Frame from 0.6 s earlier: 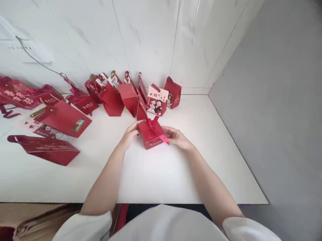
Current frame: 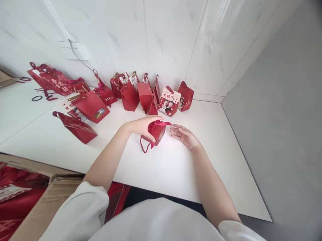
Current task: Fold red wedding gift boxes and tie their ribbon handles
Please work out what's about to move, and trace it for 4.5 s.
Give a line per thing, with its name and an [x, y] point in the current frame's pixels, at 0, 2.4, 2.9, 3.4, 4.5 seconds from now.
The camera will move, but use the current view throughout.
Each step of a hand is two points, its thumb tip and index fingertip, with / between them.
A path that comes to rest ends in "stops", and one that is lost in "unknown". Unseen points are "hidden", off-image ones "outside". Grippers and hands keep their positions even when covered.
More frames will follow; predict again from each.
red gift box with pink ribbon bow: [106, 96] [106, 96] [106, 96] [106, 97] [138, 78]
right hand: [179, 129]/[174, 125] [183, 134]/[179, 132] [181, 134]/[178, 132] [179, 129]/[175, 128] [181, 128]/[176, 128]

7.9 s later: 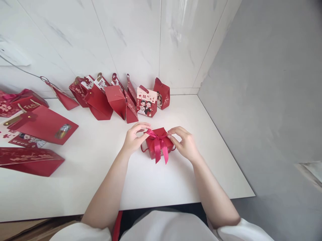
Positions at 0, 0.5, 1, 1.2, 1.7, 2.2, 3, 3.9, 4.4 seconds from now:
left hand: [150, 133]/[151, 130] [146, 136]/[149, 132] [147, 138]/[150, 139] [149, 138]/[150, 140] [154, 139]/[146, 142] [149, 134]/[154, 138] [151, 135]/[151, 130] [149, 131]/[151, 133] [148, 132]/[142, 143]
right hand: [171, 136]/[168, 136] [173, 137]/[169, 135] [171, 141]/[165, 140] [174, 141]/[168, 143] [175, 142]/[169, 144] [173, 142]/[168, 143] [172, 142]/[167, 142] [172, 140]/[166, 141] [170, 140]/[165, 141]

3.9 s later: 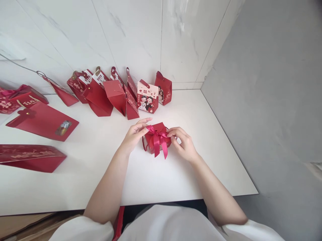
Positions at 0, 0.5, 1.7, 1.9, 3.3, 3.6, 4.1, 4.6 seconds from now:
red gift box with pink ribbon bow: [157, 137] [156, 138] [156, 140] [155, 139] [149, 138] [147, 136] stops
left hand: [150, 128]/[152, 130] [148, 129]/[142, 140] [144, 147]/[146, 144] [145, 144]/[145, 143] [136, 128]/[135, 130] [133, 130]/[138, 125] [138, 131]/[138, 132] [138, 134]/[138, 132]
right hand: [173, 138]/[168, 138] [172, 137]/[167, 138] [171, 137]/[167, 138] [171, 137]/[167, 137] [156, 147]/[153, 139] [160, 145]/[154, 137] stops

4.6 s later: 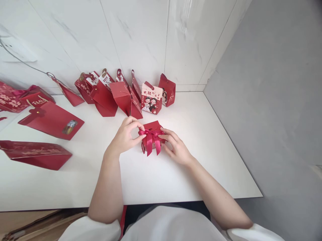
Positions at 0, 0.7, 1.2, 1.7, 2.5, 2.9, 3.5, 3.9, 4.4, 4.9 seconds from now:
red gift box with pink ribbon bow: [152, 135] [152, 135] [157, 144] [157, 145] [155, 140] [156, 139] [155, 141] [155, 139] stops
left hand: [144, 133]/[143, 131] [139, 130]/[141, 137] [149, 135]/[151, 140] [149, 135]/[150, 141] [150, 130]/[145, 136] [153, 138]/[145, 137] [151, 132]/[152, 136] [151, 131]/[150, 136] [149, 130]/[149, 137] [150, 131]/[152, 137]
right hand: [165, 145]/[159, 137] [164, 144]/[160, 138] [156, 139]/[155, 138] [155, 139]/[155, 140] [159, 139]/[157, 144] [165, 134]/[167, 137] [158, 136]/[154, 137] [161, 139]/[162, 143] [163, 144]/[166, 146] [172, 140]/[174, 142]

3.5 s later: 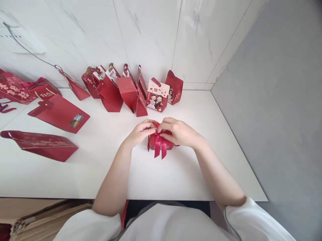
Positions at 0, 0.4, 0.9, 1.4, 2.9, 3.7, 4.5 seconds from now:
left hand: [157, 129]/[157, 133] [157, 128]/[155, 133] [155, 127]/[155, 134] [156, 128]/[158, 134] [163, 132]/[149, 133] [161, 132]/[154, 134] [162, 139]/[158, 137]
right hand: [164, 133]/[160, 135] [167, 137]/[168, 141] [169, 142]/[172, 144] [178, 138]/[180, 141] [177, 146]/[184, 148] [176, 144]/[186, 147] [180, 145]/[181, 149]

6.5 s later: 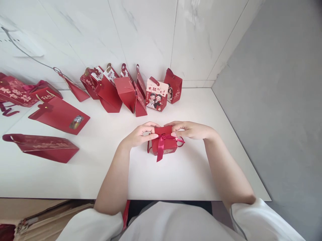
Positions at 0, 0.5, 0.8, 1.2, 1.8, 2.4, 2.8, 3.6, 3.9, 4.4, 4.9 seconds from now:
red gift box with pink ribbon bow: [164, 141] [164, 140] [164, 141] [166, 140] [167, 141] [162, 134] [161, 134] [162, 132] [161, 133] stops
left hand: [159, 135]/[153, 140] [158, 135]/[152, 141] [158, 135]/[152, 140] [166, 130]/[164, 125] [170, 138]/[165, 131] [163, 129]/[157, 123] [163, 128]/[158, 123] [158, 127]/[156, 126] [158, 127]/[156, 129] [157, 125]/[154, 131] [155, 123]/[155, 130]
right hand: [172, 135]/[177, 139] [174, 135]/[177, 140] [174, 135]/[176, 140] [170, 127]/[165, 134] [168, 118]/[173, 132] [176, 122]/[181, 132] [172, 146]/[179, 147] [161, 143]/[157, 144] [165, 146]/[162, 150] [170, 146]/[169, 151] [175, 146]/[179, 150]

